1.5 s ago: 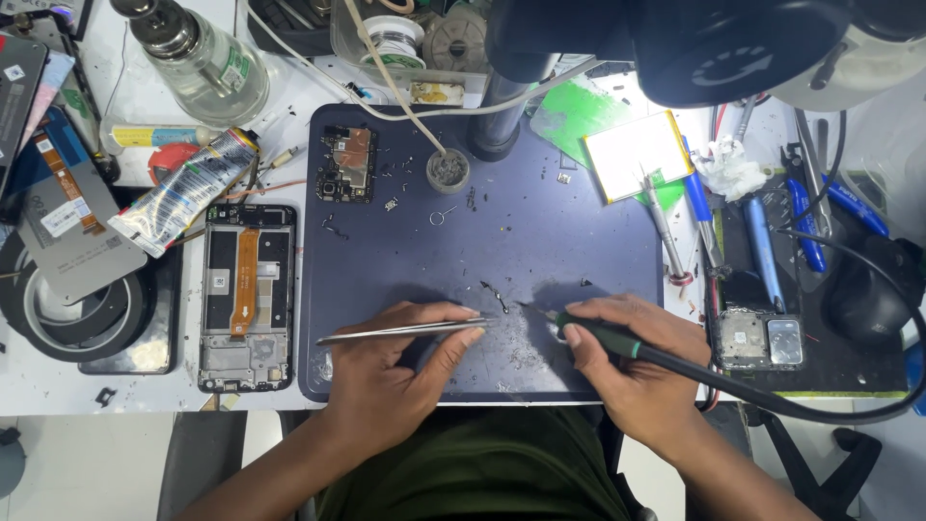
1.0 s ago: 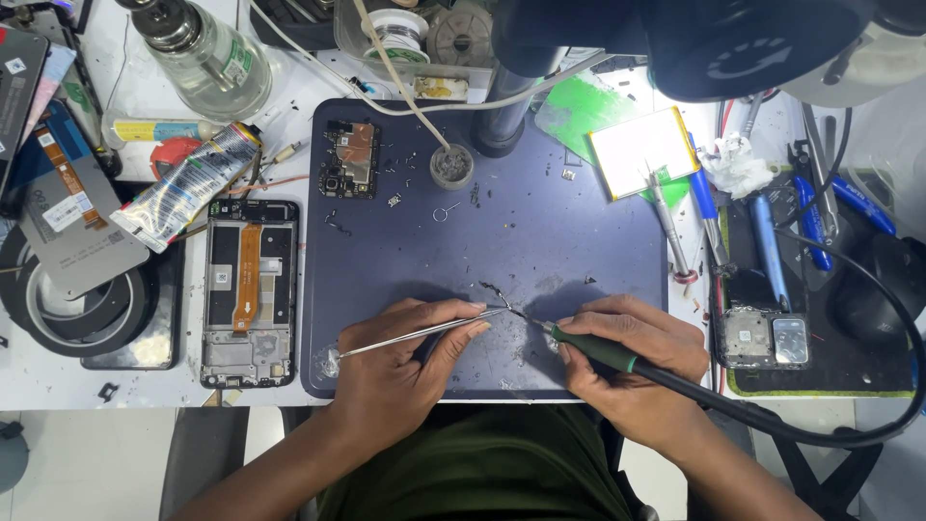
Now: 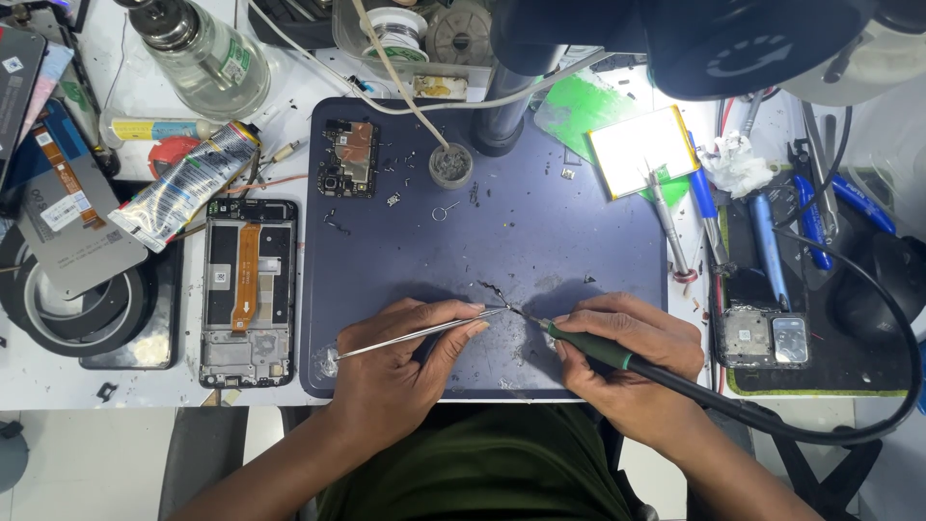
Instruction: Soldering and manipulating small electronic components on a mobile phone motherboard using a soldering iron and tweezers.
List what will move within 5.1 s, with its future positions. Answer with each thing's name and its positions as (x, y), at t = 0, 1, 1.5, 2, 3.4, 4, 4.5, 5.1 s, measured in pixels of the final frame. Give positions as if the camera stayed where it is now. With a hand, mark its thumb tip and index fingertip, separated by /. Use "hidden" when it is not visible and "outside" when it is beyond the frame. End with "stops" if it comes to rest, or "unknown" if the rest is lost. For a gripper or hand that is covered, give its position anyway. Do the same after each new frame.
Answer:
silver metal tweezers: (420, 333) (422, 333) (414, 293) hidden (210, 397) stops
green-handled soldering iron: (608, 352) (611, 351) (748, 302) outside hidden hidden hidden hidden
tiny black flex cable component: (498, 295) (498, 295) (498, 295) (498, 295) (498, 295) (528, 263) (531, 244) (529, 240)
left hand: (478, 324)/(477, 310) (477, 325)/(477, 312) (437, 298)/(439, 288) unknown
right hand: (556, 334)/(558, 321) (561, 332)/(563, 319) (705, 301)/(712, 293) outside (736, 244)/(731, 240) (541, 294)/(558, 276) (534, 272)/(531, 257) (536, 268)/(529, 252)

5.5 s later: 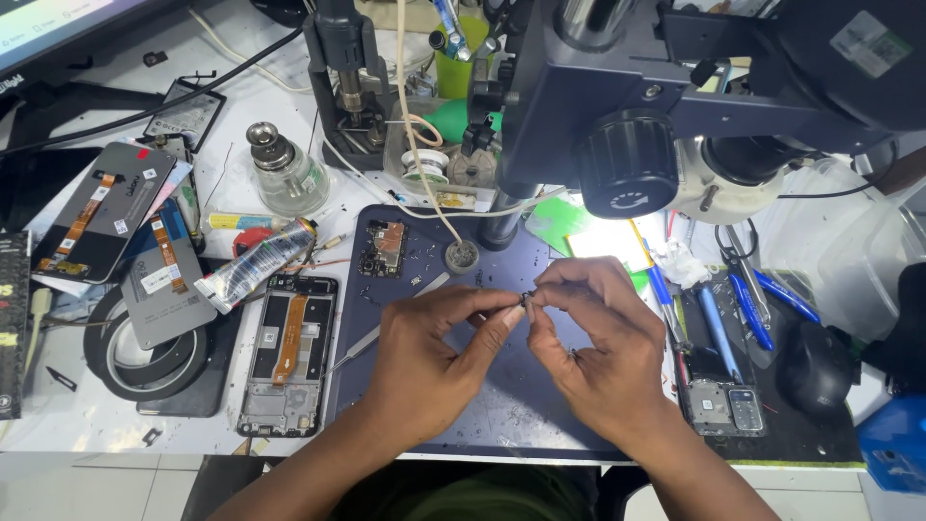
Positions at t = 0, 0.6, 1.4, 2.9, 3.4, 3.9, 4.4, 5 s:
tiny black flex cable component: (525, 300) (522, 302) (522, 300) (505, 308) (509, 305) (501, 292) (502, 296) (507, 315)
blue-handled flush cutters: (760, 294) (760, 294) (760, 294) (760, 294) (750, 276) (764, 276) (791, 260) (620, 375)
left hand: (514, 314)/(518, 296) (513, 316)/(510, 306) (510, 314)/(511, 307) (500, 312)/(505, 316) (503, 309)/(506, 313) (493, 296)/(499, 299) (493, 300)/(499, 301) (498, 313)/(506, 321)
right hand: (536, 308)/(533, 295) (536, 308)/(533, 302) (533, 308)/(534, 304) (786, 313)/(816, 298) (735, 294)/(757, 282) (740, 270)/(750, 268) (829, 250)/(800, 254) (594, 397)/(644, 307)

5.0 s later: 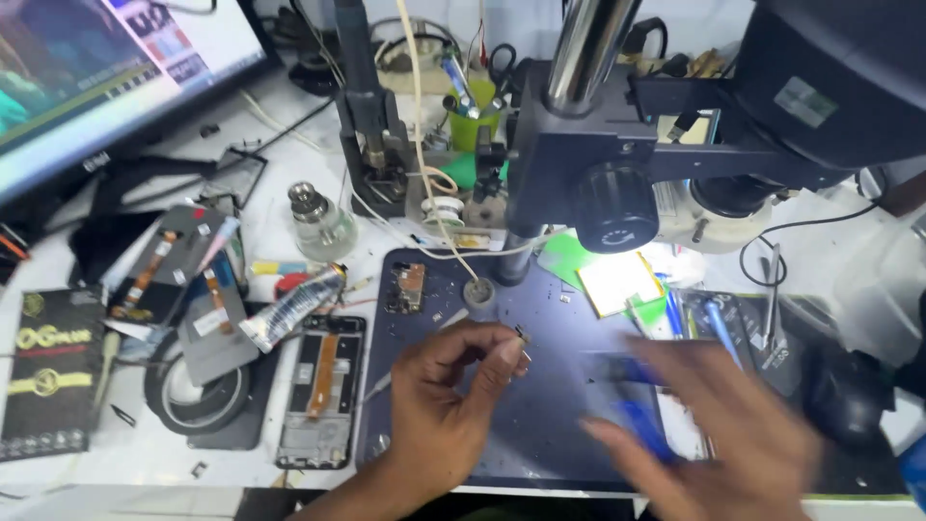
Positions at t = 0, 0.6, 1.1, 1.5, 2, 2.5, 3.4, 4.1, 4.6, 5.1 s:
tiny black flex cable component: (524, 347) (519, 338) (521, 340) (520, 344) (519, 343) (523, 344) (529, 342) (514, 330) stops
blue-handled flush cutters: (634, 402) (579, 374) (579, 376) (583, 379) (580, 378) (583, 383) (572, 374) (580, 370) (567, 374) (569, 374)
right hand: (611, 425)/(652, 337) (557, 376)/(577, 325) (558, 378)/(575, 326) (559, 383)/(575, 326) (562, 382)/(571, 330) (561, 398)/(559, 336) (573, 399)/(533, 373) (559, 387)/(571, 317) (546, 383)/(561, 324) (548, 387)/(562, 326)

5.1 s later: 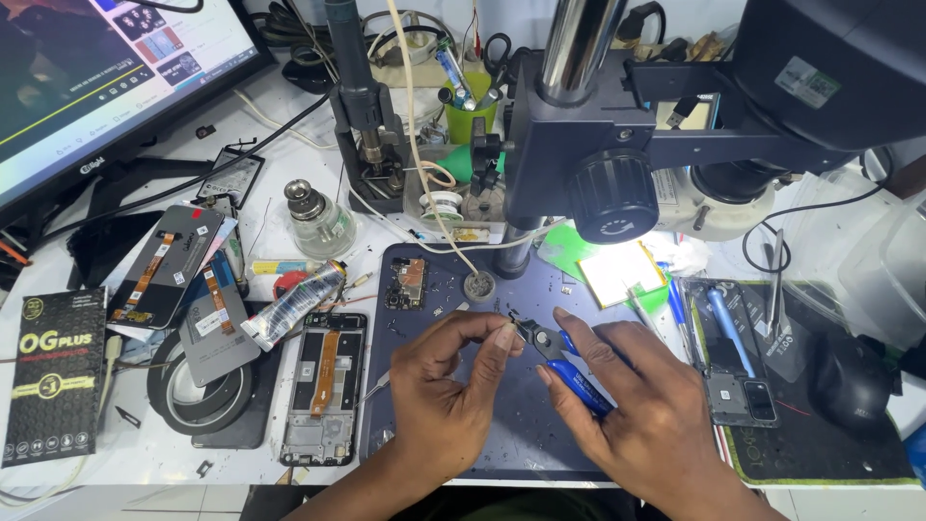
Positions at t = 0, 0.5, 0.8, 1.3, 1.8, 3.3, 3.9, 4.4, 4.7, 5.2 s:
right hand: (549, 377)/(562, 316) (555, 388)/(543, 342) (559, 395)/(530, 364) (566, 392)/(535, 373) (558, 393)/(528, 360) (561, 379)/(533, 365) (546, 375)/(530, 347) (559, 351)/(560, 301) (560, 350)/(560, 301) (556, 354)/(561, 312)

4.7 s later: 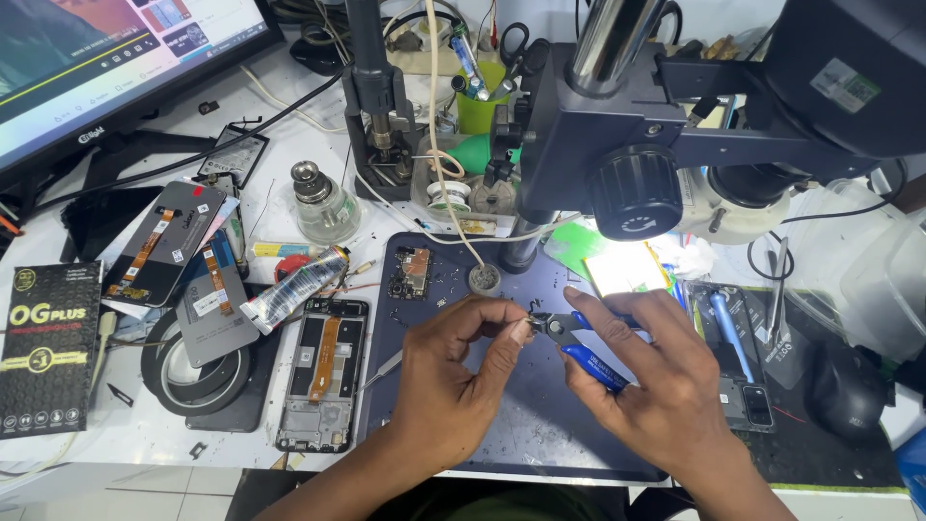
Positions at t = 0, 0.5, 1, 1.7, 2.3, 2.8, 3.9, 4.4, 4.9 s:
tiny black flex cable component: (532, 321) (531, 318) (527, 310) (563, 338) (557, 341) (560, 336) (527, 325) (525, 326) (532, 333)
blue-handled flush cutters: (589, 346) (583, 351) (602, 353) (637, 356) (633, 359) (623, 359) (591, 343) stops
left hand: (522, 326)/(529, 325) (520, 329)/(526, 326) (519, 322)/(523, 325) (555, 347)/(558, 339) (546, 345)/(549, 343) (551, 343)/(558, 338) (520, 322)/(510, 345) (520, 321)/(509, 348) (524, 325)/(523, 331)
right hand: (570, 346)/(573, 297) (565, 350)/(573, 308) (577, 355)/(584, 310) (569, 350)/(590, 341) (569, 357)/(585, 345) (568, 356)/(582, 334) (568, 346)/(573, 306) (567, 353)/(571, 306) (572, 350)/(571, 315)

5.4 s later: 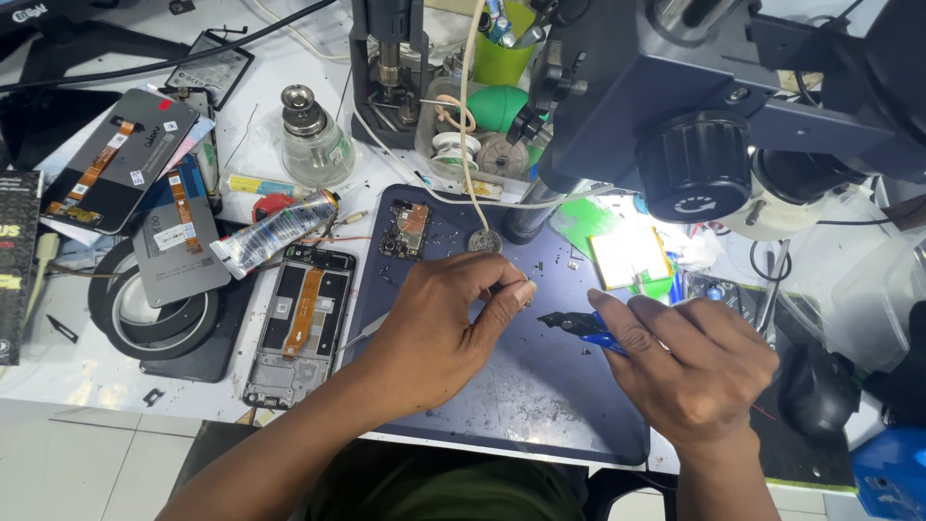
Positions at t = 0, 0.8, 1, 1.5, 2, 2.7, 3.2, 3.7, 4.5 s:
tiny black flex cable component: (532, 294) (546, 327) (546, 316) (541, 313) (541, 316) (541, 317) (538, 316) (541, 312) (576, 313)
blue-handled flush cutters: (603, 331) (573, 398) (568, 393) (601, 335) (599, 334) (596, 336) (589, 336) (576, 370) (642, 323)
left hand: (530, 285)/(515, 314) (546, 308)/(546, 329) (546, 299)/(544, 339) (540, 301)/(530, 325) (539, 302)/(523, 333) (541, 304)/(518, 343) (537, 299)/(521, 333) (539, 295)/(545, 317) (563, 324)/(562, 310)
right hand: (626, 313)/(594, 299) (543, 340)/(567, 363) (542, 339)/(569, 351) (578, 332)/(580, 289) (573, 330)/(578, 288) (571, 326)/(575, 292) (582, 327)/(576, 292) (556, 352)/(560, 321) (591, 309)/(579, 320)

